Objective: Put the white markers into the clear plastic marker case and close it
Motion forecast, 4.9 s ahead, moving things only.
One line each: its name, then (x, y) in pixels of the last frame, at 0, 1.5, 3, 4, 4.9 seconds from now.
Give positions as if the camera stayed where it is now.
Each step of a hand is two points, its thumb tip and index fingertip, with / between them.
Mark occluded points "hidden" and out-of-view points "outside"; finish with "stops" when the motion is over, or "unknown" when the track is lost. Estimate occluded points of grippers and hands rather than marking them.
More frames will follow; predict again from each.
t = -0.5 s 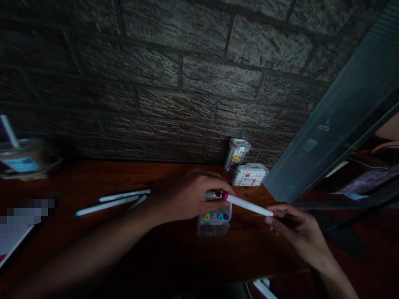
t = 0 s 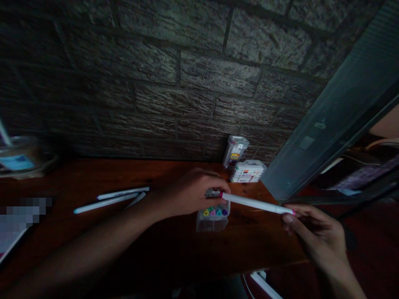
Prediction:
white marker with pink cap: (258, 204) (219, 211) (216, 206) stops
white marker with purple cap: (123, 193) (123, 193) (123, 193) (134, 189) (220, 167)
left hand: (226, 200)/(230, 198) (218, 181)/(221, 183) (206, 163)/(207, 166) (136, 190)/(136, 194) (208, 169)/(212, 162)
right hand: (279, 213)/(281, 207) (228, 217)/(219, 215) (235, 186)/(233, 186) (216, 169)/(212, 170) (224, 162)/(219, 164)

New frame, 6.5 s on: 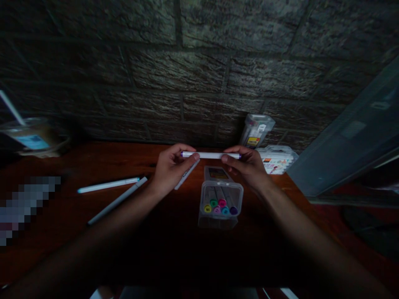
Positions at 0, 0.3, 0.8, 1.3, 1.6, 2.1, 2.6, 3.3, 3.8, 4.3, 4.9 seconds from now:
white marker with purple cap: (211, 155) (207, 154) (206, 152) (206, 158) (205, 152) (204, 150) (204, 156) (206, 150) (207, 153) (207, 153) (208, 148)
left hand: (199, 156)/(196, 153) (195, 151)/(196, 149) (194, 149)/(197, 146) (200, 155)/(198, 156) (192, 147)/(196, 146) (193, 149)/(194, 145) (201, 157)/(197, 156) (186, 144)/(193, 145) (197, 151)/(196, 148) (195, 151)/(195, 148) (185, 144)/(191, 143)
right hand: (221, 158)/(224, 153) (224, 153)/(224, 150) (229, 146)/(224, 145) (221, 154)/(224, 152) (230, 146)/(225, 145) (231, 144)/(226, 142) (221, 154)/(225, 153) (236, 143)/(227, 144) (225, 150)/(228, 148) (226, 149)/(228, 150) (235, 144)/(229, 143)

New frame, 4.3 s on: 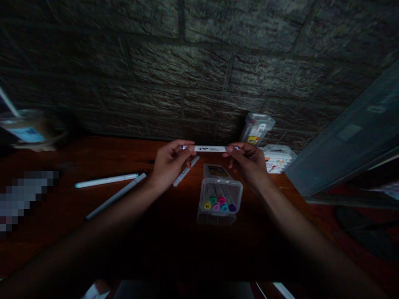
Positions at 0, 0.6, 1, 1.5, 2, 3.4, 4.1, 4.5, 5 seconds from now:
left hand: (195, 147)/(195, 145) (186, 140)/(192, 139) (197, 150)/(196, 147) (197, 150)/(196, 149) (187, 141)/(193, 141) (195, 148)/(195, 147) (186, 141)/(193, 140) (195, 147)/(195, 141) (199, 153)/(195, 151)
right hand: (227, 147)/(228, 148) (235, 142)/(229, 141) (226, 147)/(229, 146) (227, 147)/(228, 147) (236, 141)/(229, 141) (229, 145)/(230, 147) (237, 142)/(228, 139) (229, 146)/(230, 145) (224, 150)/(228, 149)

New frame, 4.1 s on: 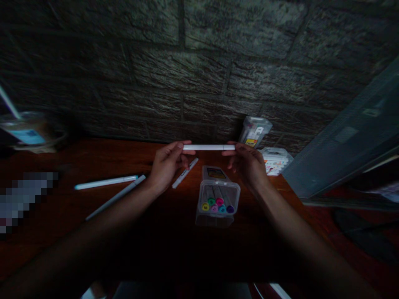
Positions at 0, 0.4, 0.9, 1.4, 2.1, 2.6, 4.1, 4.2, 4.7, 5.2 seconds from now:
left hand: (185, 144)/(192, 143) (194, 149)/(193, 143) (198, 155)/(194, 154) (188, 144)/(193, 143) (191, 146)/(193, 145) (199, 155)/(194, 154) (186, 142)/(191, 144) (188, 144)/(192, 146) (199, 156)/(195, 156) (188, 145)/(192, 144)
right hand: (235, 145)/(226, 142) (227, 149)/(228, 148) (222, 153)/(226, 152) (234, 145)/(225, 145) (232, 144)/(228, 144) (221, 154)/(226, 152) (233, 145)/(229, 143) (230, 147)/(228, 144) (221, 154)/(226, 152) (231, 146)/(229, 148)

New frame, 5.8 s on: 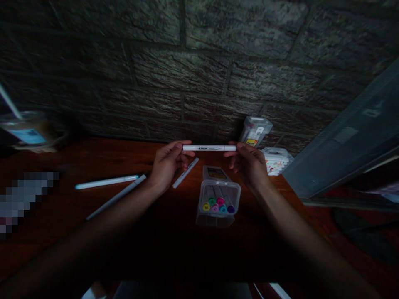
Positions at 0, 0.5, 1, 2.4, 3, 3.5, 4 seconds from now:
white marker with purple cap: (209, 148) (209, 147) (209, 153) (208, 145) (217, 136) (231, 143) (231, 152)
left hand: (185, 144)/(191, 143) (189, 146)/(192, 143) (200, 155)/(194, 155) (189, 142)/(191, 136) (214, 127)/(215, 122) (239, 144)/(243, 131) (233, 158)/(243, 151)
right hand: (236, 143)/(229, 144) (231, 145)/(229, 145) (220, 154)/(227, 153) (232, 145)/(228, 143) (224, 153)/(224, 149) (223, 155)/(225, 153) (229, 153)/(232, 149)

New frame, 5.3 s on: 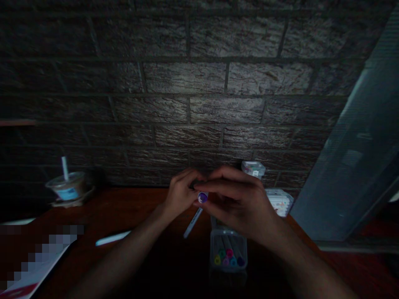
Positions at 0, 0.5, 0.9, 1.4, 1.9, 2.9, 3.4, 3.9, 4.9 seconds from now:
white marker with purple cap: (202, 196) (197, 198) (204, 188) (220, 179) (221, 174) (230, 185) (304, 265) (253, 273) (234, 252)
left hand: (204, 185)/(202, 188) (201, 184)/(196, 189) (202, 177)/(195, 183) (207, 180)/(204, 177) (204, 176)/(200, 176) (212, 185)/(209, 182) (214, 192)/(216, 191) (218, 201)/(219, 201) (217, 201)/(217, 201)
right hand: (200, 201)/(189, 193) (197, 203)/(192, 197) (204, 203)/(200, 197) (227, 190)/(227, 180) (241, 179)/(237, 172) (259, 196)/(253, 189) outside/(359, 294) (282, 298)/outside (245, 249)/(245, 244)

